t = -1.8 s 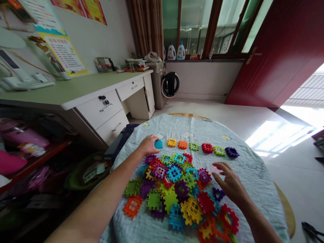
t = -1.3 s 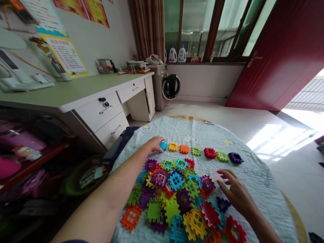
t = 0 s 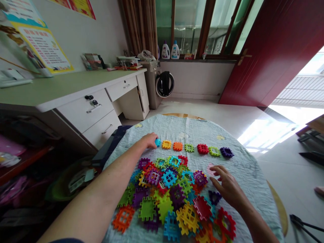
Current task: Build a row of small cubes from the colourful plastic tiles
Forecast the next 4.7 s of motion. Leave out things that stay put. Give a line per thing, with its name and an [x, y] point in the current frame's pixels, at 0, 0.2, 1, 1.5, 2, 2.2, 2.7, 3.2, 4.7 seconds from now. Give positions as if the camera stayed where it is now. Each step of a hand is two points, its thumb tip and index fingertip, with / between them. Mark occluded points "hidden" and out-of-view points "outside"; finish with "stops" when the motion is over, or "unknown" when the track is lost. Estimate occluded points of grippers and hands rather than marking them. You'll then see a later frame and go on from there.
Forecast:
purple square tile: [144, 163] [144, 163] [144, 163] [144, 163] [144, 163] [144, 163] [144, 163] [144, 163] [129, 164]
left hand: [154, 148]/[157, 141] [154, 149]/[157, 141] [152, 149]/[153, 135] [137, 166]/[136, 163] [133, 165]/[133, 163] [132, 166]/[133, 163] [133, 168]/[135, 165] [136, 169]/[137, 164] [128, 169]/[132, 157]
right hand: [211, 177]/[209, 171] [212, 177]/[209, 171] [214, 182]/[212, 177] [212, 177]/[212, 175] [212, 174]/[212, 174] [212, 174]/[212, 175] stops

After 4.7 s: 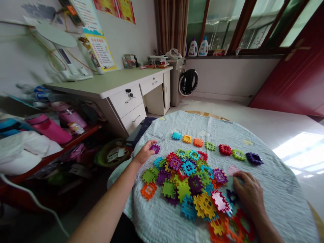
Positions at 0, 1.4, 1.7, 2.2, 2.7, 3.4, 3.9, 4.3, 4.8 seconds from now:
purple square tile: [155, 148] [156, 149] [156, 149] [155, 149] [155, 150] [158, 147] [168, 135] stops
purple window tile: [175, 163] [175, 163] [175, 160] [161, 150] [155, 147] [159, 144] [168, 134] stops
left hand: [153, 152]/[157, 143] [171, 157]/[175, 151] [176, 167]/[178, 155] [162, 157]/[167, 142] [151, 152]/[159, 146] [155, 150]/[160, 145] [165, 139]/[169, 134] [163, 135]/[167, 132] [162, 137]/[167, 134]
right hand: [235, 178]/[234, 176] [236, 177]/[234, 176] [236, 177]/[234, 176] [232, 176]/[232, 173] [233, 176]/[232, 174] [232, 177]/[232, 173] [228, 172]/[224, 170] stops

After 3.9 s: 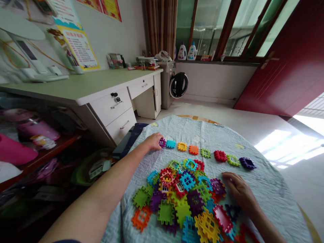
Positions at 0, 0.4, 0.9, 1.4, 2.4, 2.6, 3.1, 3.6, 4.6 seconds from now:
solid green tile: [148, 192] [148, 192] [148, 192] [148, 192] [155, 188] [158, 186] [158, 186] [163, 170] [162, 169]
solid green tile: [141, 198] [141, 198] [141, 198] [141, 198] [149, 185] [144, 177] hidden hidden [153, 175]
orange window tile: [142, 218] [142, 218] [142, 218] [142, 218] [154, 198] stops
left hand: [159, 148]/[162, 143] [156, 144]/[161, 140] [155, 146]/[161, 142] [152, 168]/[158, 153] [157, 190]/[157, 180] [150, 179]/[148, 182] [153, 177]/[155, 166] [162, 168]/[163, 164] [156, 180]/[156, 167]

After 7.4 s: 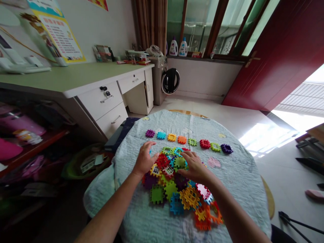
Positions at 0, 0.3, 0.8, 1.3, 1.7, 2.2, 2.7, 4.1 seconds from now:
solid green tile: [180, 163] [180, 163] [181, 166] [180, 167] [182, 166] [187, 157] [192, 140] [191, 142]
left hand: [157, 153]/[156, 144] [140, 145]/[140, 141] [141, 147]/[142, 145] [140, 148]/[141, 145] [140, 148]/[141, 145] [140, 148]/[141, 146] [140, 147]/[141, 145] [139, 147]/[139, 146]
right hand: [179, 171]/[177, 155] [179, 168]/[176, 158] [180, 173]/[175, 164] [181, 175]/[176, 164] [182, 174]/[177, 163] [185, 163]/[182, 153] [192, 144]/[191, 138] [192, 147]/[191, 140]

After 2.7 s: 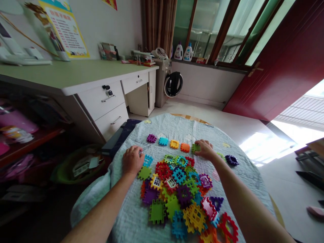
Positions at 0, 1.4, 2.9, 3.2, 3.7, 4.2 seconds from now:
left hand: [140, 153]/[142, 151] [139, 153]/[139, 151] [139, 141]/[137, 136] [139, 141]/[137, 136] [138, 141]/[137, 137] [145, 151]/[144, 147]
right hand: [196, 153]/[194, 146] [195, 156]/[194, 148] [222, 172]/[221, 168] [222, 172]/[223, 167] [222, 170]/[224, 166] [225, 171]/[223, 168]

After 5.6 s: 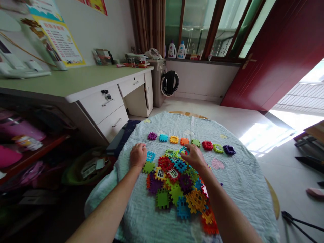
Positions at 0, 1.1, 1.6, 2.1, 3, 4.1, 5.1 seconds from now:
light blue window tile: [180, 165] [179, 162] [178, 159] [163, 137] stops
left hand: [144, 147]/[146, 146] [144, 150]/[146, 147] [144, 149]/[146, 146] [145, 147]/[146, 146] [145, 148]/[146, 147] [143, 149]/[147, 148] [170, 156]/[170, 149]
right hand: [181, 153]/[183, 147] [176, 167]/[178, 160] [177, 162]/[177, 153] [164, 142]/[163, 134] [162, 142]/[161, 134] [226, 170]/[225, 165] [226, 170]/[225, 164]

